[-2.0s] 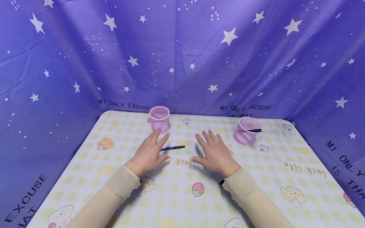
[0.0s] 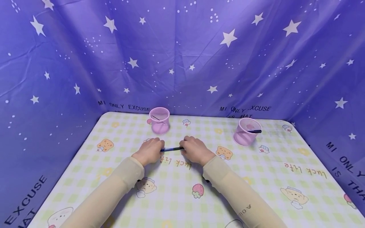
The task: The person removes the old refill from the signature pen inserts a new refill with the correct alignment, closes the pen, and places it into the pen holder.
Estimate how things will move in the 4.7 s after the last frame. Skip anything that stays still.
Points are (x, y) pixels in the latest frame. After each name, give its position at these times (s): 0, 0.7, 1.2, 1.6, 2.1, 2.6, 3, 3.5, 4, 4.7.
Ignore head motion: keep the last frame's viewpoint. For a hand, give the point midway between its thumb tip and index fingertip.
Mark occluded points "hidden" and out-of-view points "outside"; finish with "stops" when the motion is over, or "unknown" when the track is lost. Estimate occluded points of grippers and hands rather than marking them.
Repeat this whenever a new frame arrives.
blue pen barrel: (169, 149) (168, 150) (168, 151) (170, 151) (173, 150) (177, 149) (180, 149) stops
black pen grip with refill: (180, 148) (178, 150) (177, 151) (180, 151) (183, 149) (187, 149) (190, 149) stops
left hand: (165, 152) (166, 153) (167, 153) (169, 153) (172, 151) (176, 151) (179, 150) stops
right hand: (186, 150) (183, 151) (183, 151) (186, 152) (189, 150) (194, 150) (197, 150) stops

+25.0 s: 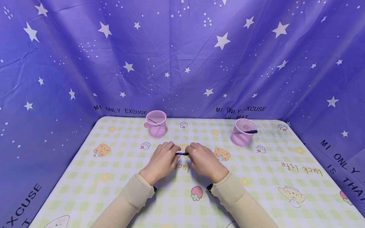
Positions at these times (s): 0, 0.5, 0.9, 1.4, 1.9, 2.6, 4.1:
blue pen barrel: (180, 154) (179, 154) (178, 154) (178, 153) (177, 153) (175, 152) (166, 148)
left hand: (183, 154) (181, 155) (181, 155) (181, 155) (180, 154) (178, 153) (170, 150)

